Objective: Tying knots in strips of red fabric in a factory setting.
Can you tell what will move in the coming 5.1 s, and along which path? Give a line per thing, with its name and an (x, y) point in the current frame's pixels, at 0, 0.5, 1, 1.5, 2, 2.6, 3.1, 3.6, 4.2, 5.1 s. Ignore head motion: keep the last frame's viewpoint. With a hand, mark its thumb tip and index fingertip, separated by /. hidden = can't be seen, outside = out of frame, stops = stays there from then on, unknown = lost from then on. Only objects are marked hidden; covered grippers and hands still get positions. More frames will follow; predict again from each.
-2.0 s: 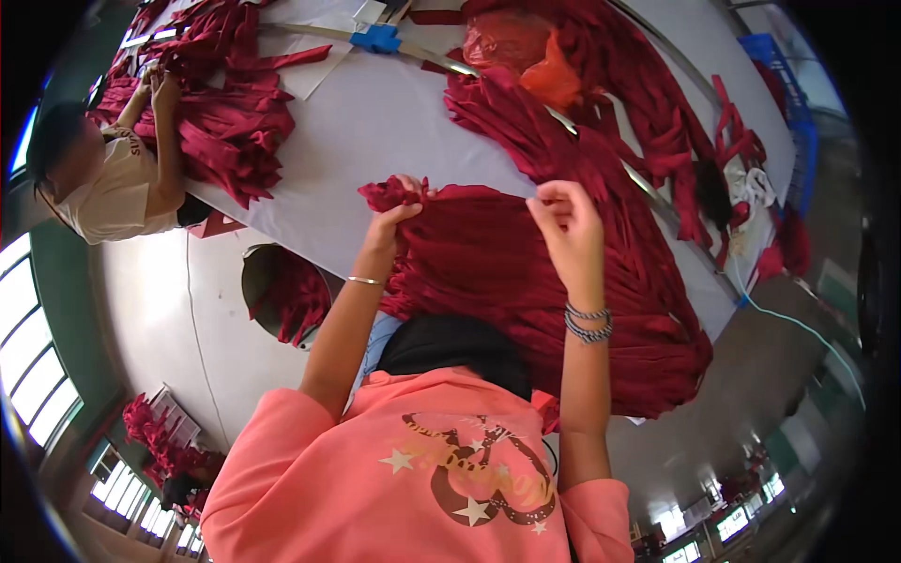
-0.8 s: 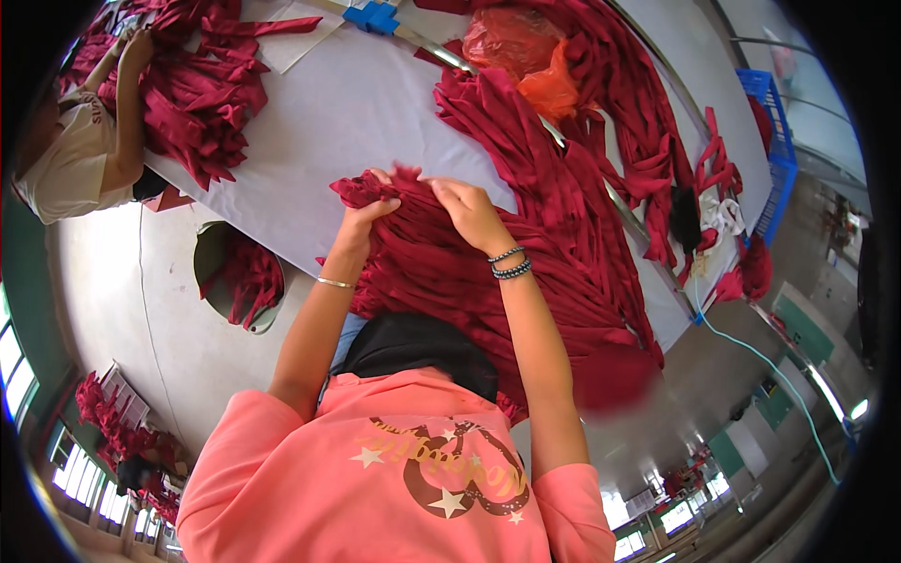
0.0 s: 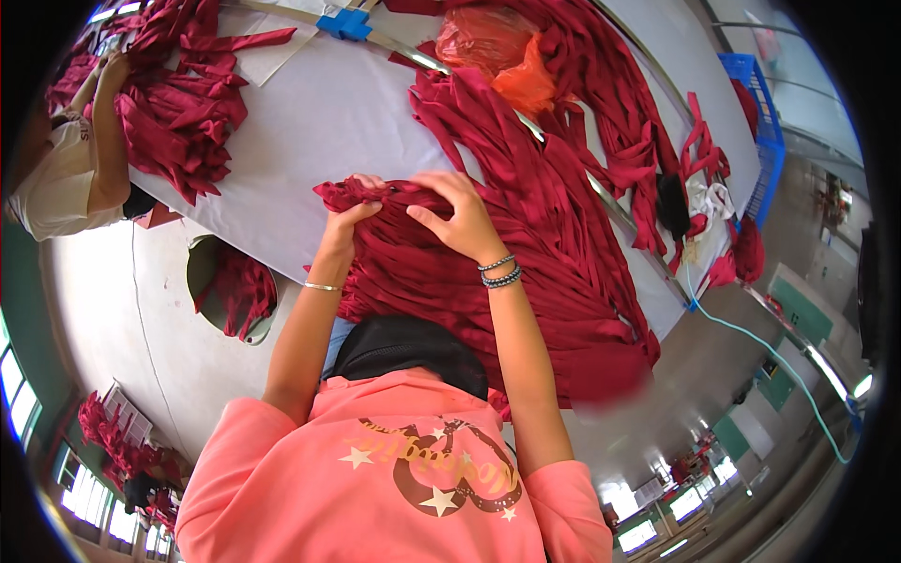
large bundle of red fabric strips: (465, 279) (504, 299) (489, 295) (489, 300) (475, 300) (476, 300) (478, 286) (449, 305) (447, 267) (433, 293)
left hand: (376, 206)/(370, 186) (354, 234)/(346, 219) (342, 257)/(336, 235) (344, 226)/(328, 214) (334, 212)/(304, 203) (373, 286)/(367, 261) (392, 233)/(384, 208) (348, 299)/(357, 298) (378, 281)/(402, 276) (370, 233)/(370, 224)
right hand: (414, 208)/(418, 180) (378, 297)/(380, 222) (493, 177)/(475, 156) (438, 174)/(442, 142) (410, 167)/(427, 145) (387, 271)/(408, 201) (397, 210)/(410, 172) (385, 233)/(408, 179) (429, 184)/(443, 164) (410, 286)/(412, 274)

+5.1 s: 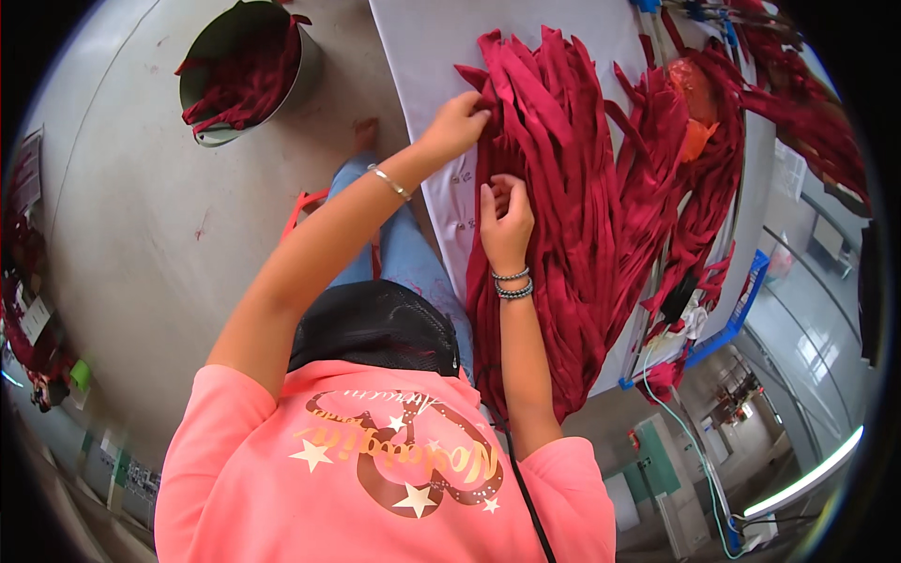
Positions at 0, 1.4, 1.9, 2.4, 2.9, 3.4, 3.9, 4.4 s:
small bunch of red fabric strips: hidden (432, 201) (439, 205) (449, 212) (452, 207) (454, 212) (456, 212) (453, 201)
left hand: (485, 114)/(486, 109) (400, 114)/(418, 143) (443, 120)/(442, 145) (452, 139)/(458, 138) (445, 120)/(467, 136) (476, 146)/(464, 128) (485, 154)/(480, 129) (423, 130)/(473, 123)
right hand: (483, 188)/(494, 179) (481, 168)/(491, 165) (476, 169)/(491, 159) (483, 171)/(493, 164) (470, 172)/(474, 170) (493, 165)/(505, 157) (494, 165)/(504, 163) (502, 164)/(507, 165)

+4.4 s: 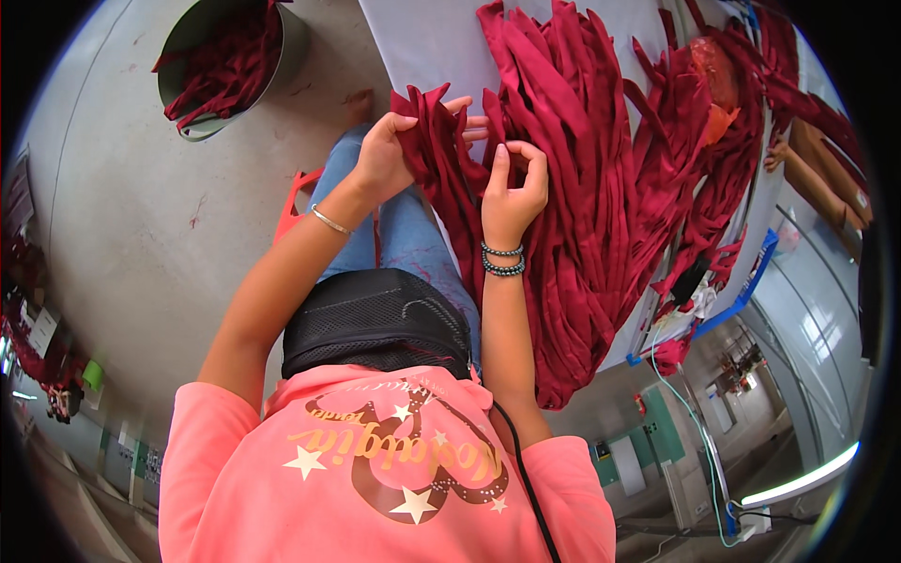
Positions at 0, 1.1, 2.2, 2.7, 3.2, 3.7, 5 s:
small bunch of red fabric strips: (453, 190) (457, 203) (461, 211) (462, 208) (460, 209) (462, 213) (457, 216)
left hand: (415, 115)/(472, 102) (481, 132)/(472, 117) (470, 139)/(464, 135) (462, 125)/(471, 119) (466, 136)/(460, 129) (472, 142)/(461, 127) (455, 141)/(449, 139)
right hand: (505, 147)/(511, 147) (486, 157)/(494, 143) (491, 150)/(501, 143) (485, 155)/(491, 152) (489, 147)/(500, 142) (494, 147)/(510, 137) (492, 142)/(507, 133)

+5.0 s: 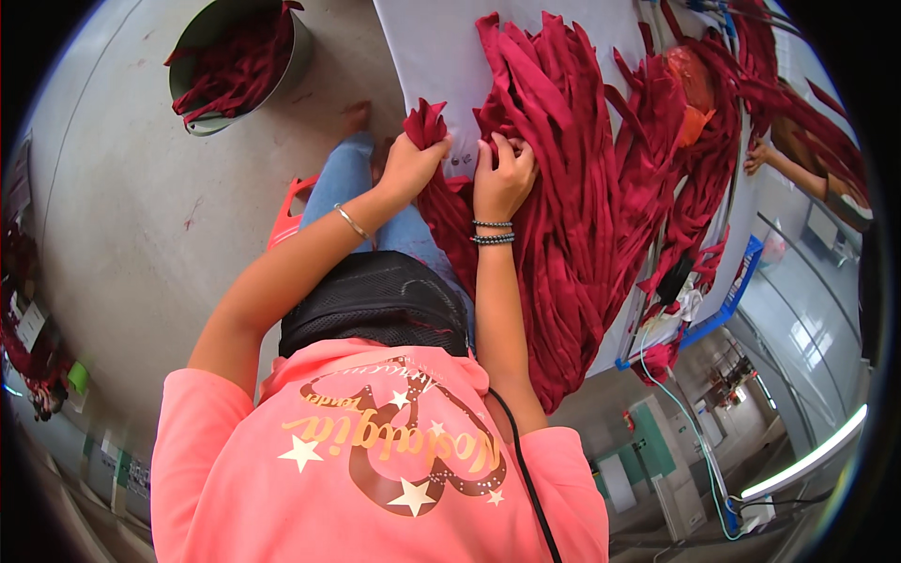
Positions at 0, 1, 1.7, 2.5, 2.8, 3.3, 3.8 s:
left hand: (449, 140)/(443, 140) (460, 122)/(459, 126) (442, 114)/(430, 110) (453, 118)/(433, 99) (440, 102)/(442, 101) (463, 123)/(448, 111) (474, 142)/(458, 110)
right hand: (483, 142)/(497, 134) (491, 139)/(502, 134) (478, 134)/(492, 131) (481, 134)/(489, 127) (479, 168)/(476, 160) (483, 145)/(505, 133) (494, 137)/(502, 135)

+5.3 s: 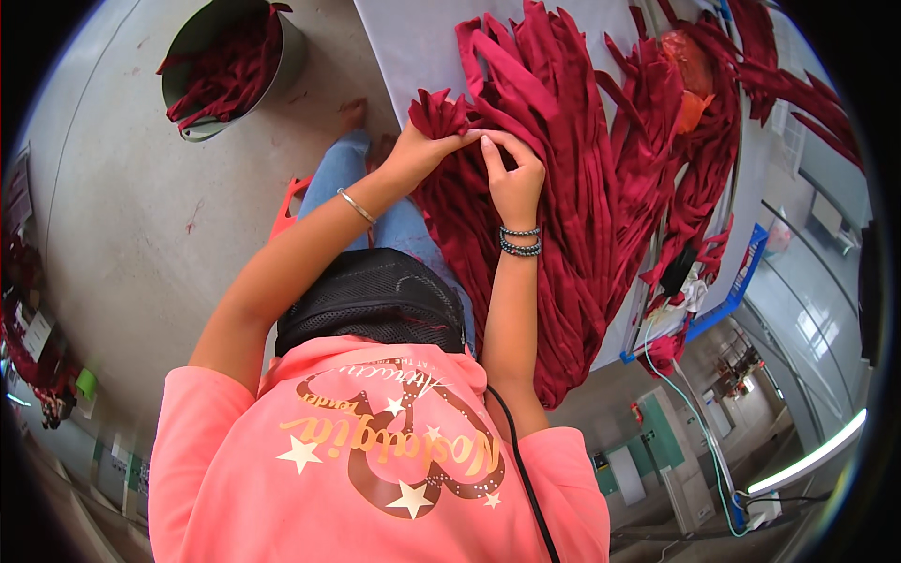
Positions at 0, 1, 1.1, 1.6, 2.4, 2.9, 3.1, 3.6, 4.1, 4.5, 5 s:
left hand: (472, 133)/(468, 117) (456, 139)/(450, 114) (459, 139)/(452, 112) (462, 139)/(452, 109) (465, 140)/(452, 110) (470, 133)/(459, 107) (465, 134)/(454, 112) (471, 125)/(463, 108) (452, 127)/(445, 109) (447, 126)/(438, 115) (449, 135)/(450, 130)
right hand: (490, 137)/(492, 133) (474, 141)/(478, 133) (476, 141)/(478, 132) (479, 134)/(488, 124) (481, 127)/(496, 112) (485, 137)/(489, 134) (494, 134)/(511, 122) (486, 139)/(490, 140) (481, 150)/(490, 158) (442, 58)/(454, 44) (488, 164)/(494, 156)

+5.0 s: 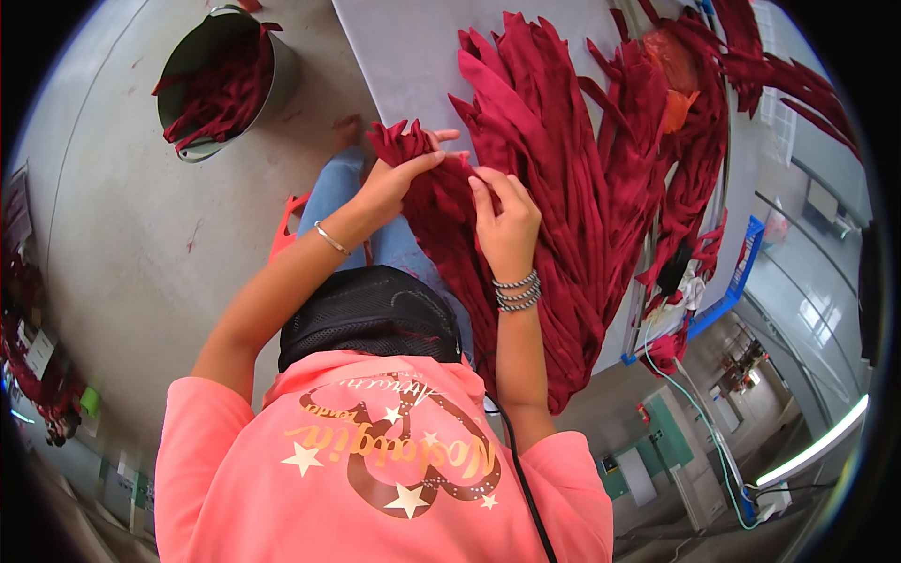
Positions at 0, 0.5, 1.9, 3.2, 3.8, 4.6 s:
left hand: (438, 150)/(438, 146) (430, 153)/(427, 143) (442, 152)/(438, 143) (444, 151)/(444, 136) (445, 145)/(454, 131) (441, 143)/(443, 137)
right hand: (476, 177)/(482, 169) (473, 158)/(474, 146) (468, 151)/(469, 142) (475, 135)/(491, 124) (479, 133)/(485, 132) (474, 132)/(485, 136)

